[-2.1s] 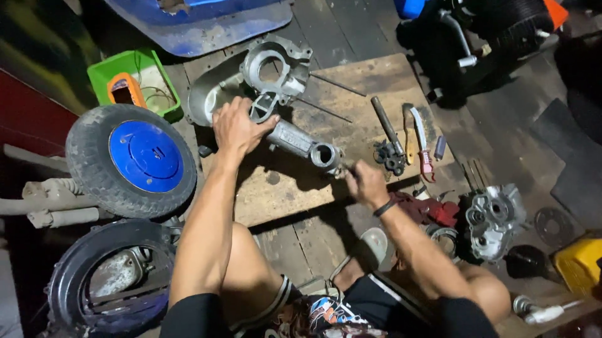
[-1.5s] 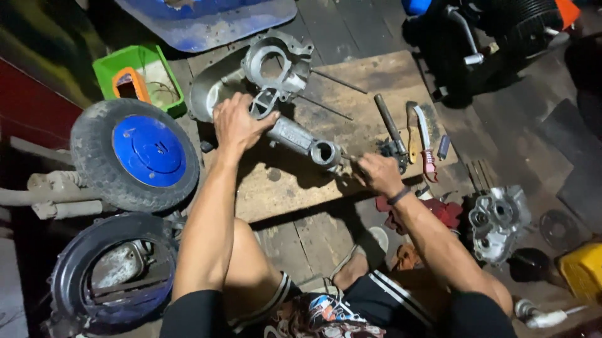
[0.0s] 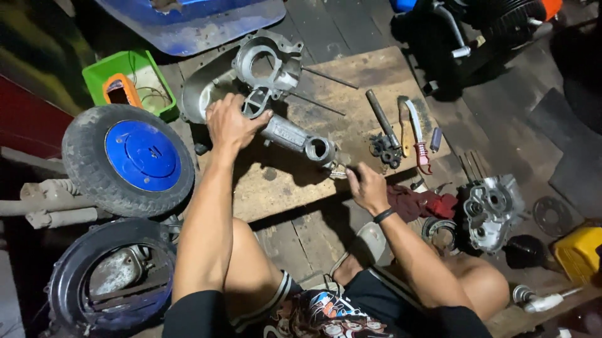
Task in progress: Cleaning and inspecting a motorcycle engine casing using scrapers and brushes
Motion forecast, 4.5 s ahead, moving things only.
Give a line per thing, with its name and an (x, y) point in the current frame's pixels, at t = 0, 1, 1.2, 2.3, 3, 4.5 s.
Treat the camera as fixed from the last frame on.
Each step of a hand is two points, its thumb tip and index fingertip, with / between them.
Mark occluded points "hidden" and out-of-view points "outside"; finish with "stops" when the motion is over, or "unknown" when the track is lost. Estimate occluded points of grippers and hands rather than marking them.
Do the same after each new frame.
thin dark metal scraper file: (342, 167) (338, 154) (341, 158) (339, 154) (406, 174) (386, 108)
left hand: (271, 115)/(245, 108) (270, 117)/(245, 109) (271, 117)/(244, 108) (272, 115)/(245, 108) (273, 113)/(244, 104) (203, 107)/(169, 114)
right hand: (347, 173)/(355, 177) (340, 161)/(347, 165) (346, 160)/(354, 165) (341, 159)/(350, 164) (414, 169)/(421, 168) (303, 106)/(324, 74)

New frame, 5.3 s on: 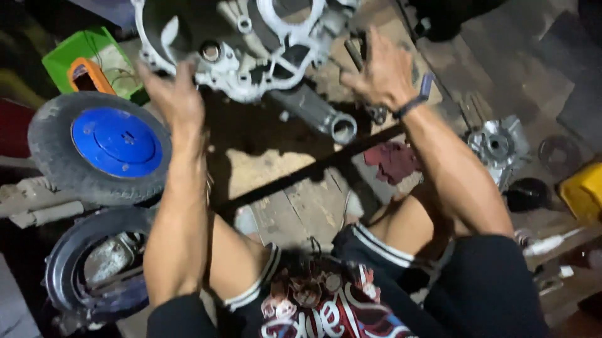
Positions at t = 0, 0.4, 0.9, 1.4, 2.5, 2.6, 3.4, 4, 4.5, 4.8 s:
silver engine casing half with long arm: (259, 56) (287, 37) (316, 19) (343, 9) (246, 32) (221, 42) (209, 48) (207, 48) (209, 61) (210, 64)
left hand: (186, 59)/(139, 55) (190, 14)/outside (250, 35)/outside (256, 83)/(219, 10) (161, 85)/(115, 52) (151, 93)/(111, 70) (172, 125)/(140, 110) (172, 119)/(139, 112) (179, 115)/(150, 116) (182, 117)/(156, 116)
right hand: (342, 73)/(369, 24) (361, 49)/outside (385, 49)/(418, 15) (396, 75)/(415, 56) (320, 44)/(360, 11) (298, 27)/outside (252, 25)/outside outside (297, 95)/(299, 59) (296, 100)/(300, 79)

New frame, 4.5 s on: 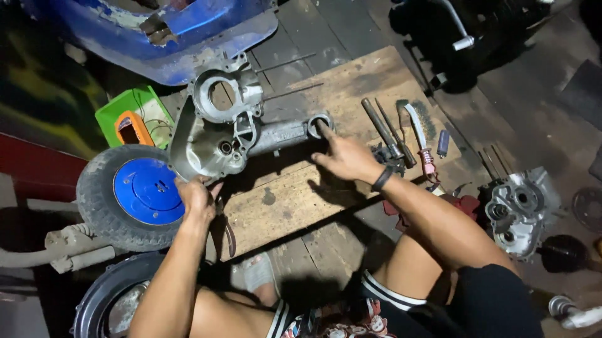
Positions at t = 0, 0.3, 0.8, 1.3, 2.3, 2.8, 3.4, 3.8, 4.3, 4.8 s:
silver engine casing half with long arm: (238, 124) (238, 127) (239, 132) (248, 141) (272, 124) (273, 109) (253, 103) (243, 108) (236, 115) (239, 114)
left hand: (208, 173)/(182, 173) (210, 176)/(188, 173) (210, 178)/(185, 174) (210, 181)/(183, 173) (222, 182)/(194, 176) (231, 172)/(199, 164) (220, 165)/(192, 168) (208, 169)/(190, 175) (205, 176)/(193, 183) (207, 177)/(190, 181)
right hand: (317, 163)/(320, 129) (316, 168)/(320, 146) (330, 164)/(326, 141) (348, 166)/(352, 155) (368, 142)/(368, 129) (347, 138)/(360, 108) (337, 113)/(343, 86) (326, 104)/(329, 77) (318, 103)/(321, 78) (323, 111)/(326, 82)

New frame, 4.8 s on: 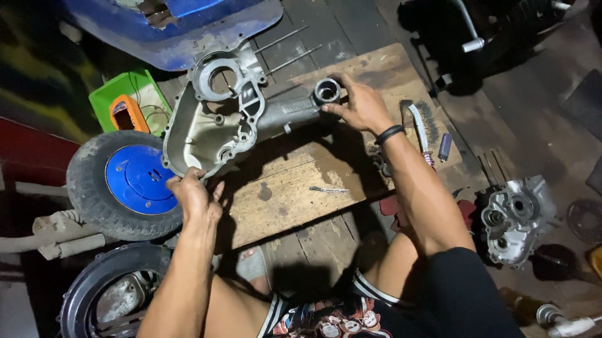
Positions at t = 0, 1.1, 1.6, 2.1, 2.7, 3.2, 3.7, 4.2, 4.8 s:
silver engine casing half with long arm: (240, 108) (261, 111) (257, 114) (199, 97) (216, 100) (230, 105) stops
left hand: (203, 171)/(186, 174) (191, 181)/(155, 157) (185, 167)/(172, 157) (163, 183)/(152, 170) (192, 190)/(175, 164) (210, 199)/(196, 174) (227, 176)/(221, 164) (306, 168)/(304, 158) (325, 190)/(321, 191)

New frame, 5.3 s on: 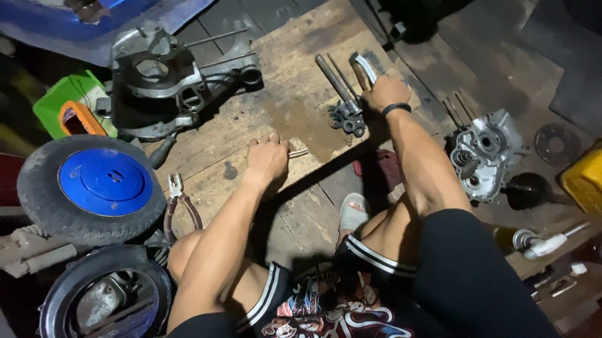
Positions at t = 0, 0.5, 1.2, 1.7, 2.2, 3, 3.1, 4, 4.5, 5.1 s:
small silver metal blade: (297, 153) (253, 133) (200, 159) (170, 182) (173, 169) (179, 145) (178, 144) (194, 141) (213, 140) (228, 144)
yellow-handled paintbrush: (361, 75) (336, 81) (286, 97) (236, 119) (261, 132) (237, 191) (253, 176) (313, 144) (333, 137) (350, 140)
left hand: (283, 149)/(283, 147) (247, 150)/(246, 146) (188, 174)/(187, 162) (163, 191)/(164, 190) (134, 181)/(136, 171) (169, 159)/(169, 151) (170, 159)/(171, 151) (180, 154)/(182, 143) (197, 155)/(199, 145) (214, 157)/(216, 147)
right hand: (363, 91)/(381, 90) (345, 92)/(345, 85) (302, 113)/(292, 94) (226, 126)/(232, 132) (262, 137)/(265, 132) (244, 194)/(243, 190) (255, 178)/(252, 177) (314, 153)/(311, 147) (336, 143)/(337, 139) (353, 147)/(352, 136)

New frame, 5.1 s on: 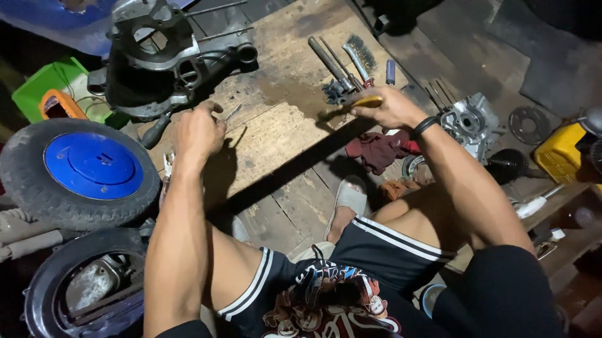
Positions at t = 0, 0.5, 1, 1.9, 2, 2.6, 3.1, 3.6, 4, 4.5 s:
small silver metal blade: (231, 113) (229, 112) (183, 119) (174, 118) (174, 115) (183, 112) (182, 118) (175, 118) (183, 118) (193, 121)
yellow-handled paintbrush: (350, 107) (365, 96) (251, 97) (231, 81) (257, 71) (276, 60) (233, 93) (299, 64) (271, 92) (254, 107)
left hand: (219, 125)/(219, 116) (220, 128)/(220, 119) (172, 129)/(168, 119) (165, 133)/(159, 121) (164, 131)/(159, 119) (175, 129)/(170, 116) (172, 132)/(165, 118) (169, 133)/(158, 123) (172, 133)/(167, 121) (181, 137)/(178, 123)
right hand: (354, 112)/(351, 103) (369, 103)/(365, 95) (253, 99)/(255, 98) (229, 82)/(225, 76) (257, 72)/(260, 72) (275, 60)/(281, 62) (233, 96)/(236, 94) (293, 61)/(294, 59) (271, 90)/(276, 91) (252, 104)/(257, 105)

